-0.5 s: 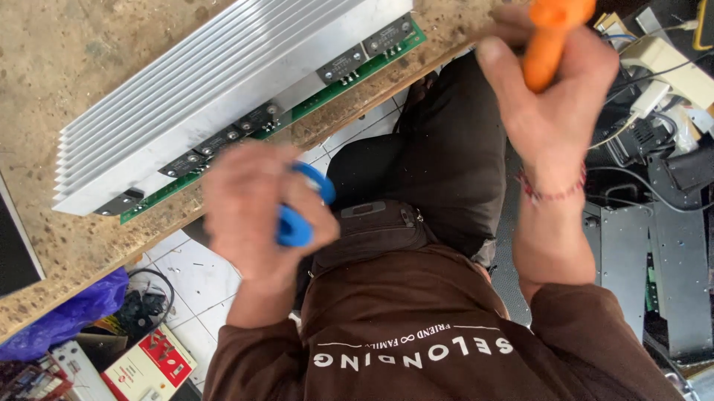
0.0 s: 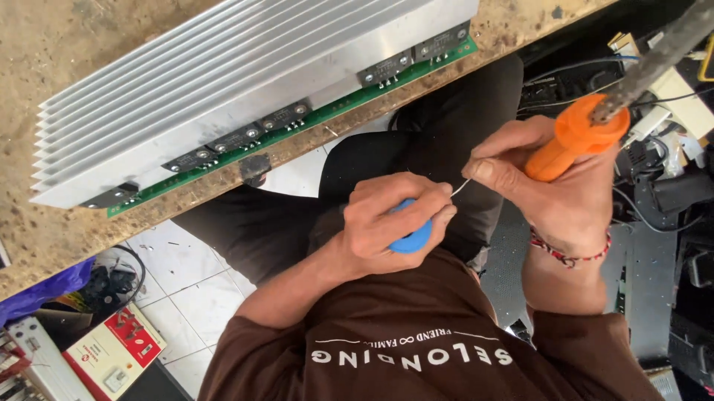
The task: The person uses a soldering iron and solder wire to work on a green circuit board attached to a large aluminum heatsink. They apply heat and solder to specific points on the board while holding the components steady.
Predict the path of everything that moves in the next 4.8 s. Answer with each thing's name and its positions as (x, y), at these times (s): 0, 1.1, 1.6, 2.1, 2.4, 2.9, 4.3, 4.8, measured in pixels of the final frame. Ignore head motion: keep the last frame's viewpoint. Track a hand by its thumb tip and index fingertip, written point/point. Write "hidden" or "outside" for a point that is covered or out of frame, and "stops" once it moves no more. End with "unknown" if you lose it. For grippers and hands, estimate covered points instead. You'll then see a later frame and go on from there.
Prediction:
orange-handled soldering iron: (591, 123) (572, 118) (555, 95) (575, 82) (575, 78) (568, 81) (545, 134) (557, 135)
blue spool of solder wire: (411, 226) (299, 189) (297, 186) (300, 184) (300, 183) (301, 182) (311, 184) (308, 193)
left hand: (453, 202)/(447, 196) (332, 145)/(319, 139) (329, 142)/(317, 135) (330, 140)/(318, 131) (332, 140)/(318, 130) (332, 139)/(320, 128) (343, 141)/(330, 134) (339, 148)/(324, 141)
right hand: (471, 163)/(480, 151) (587, 157)/(601, 83) (576, 135)/(581, 59) (617, 70)/(641, 60) (614, 77)/(655, 79) (606, 74)/(634, 86) (583, 171)/(586, 139) (596, 173)/(591, 144)

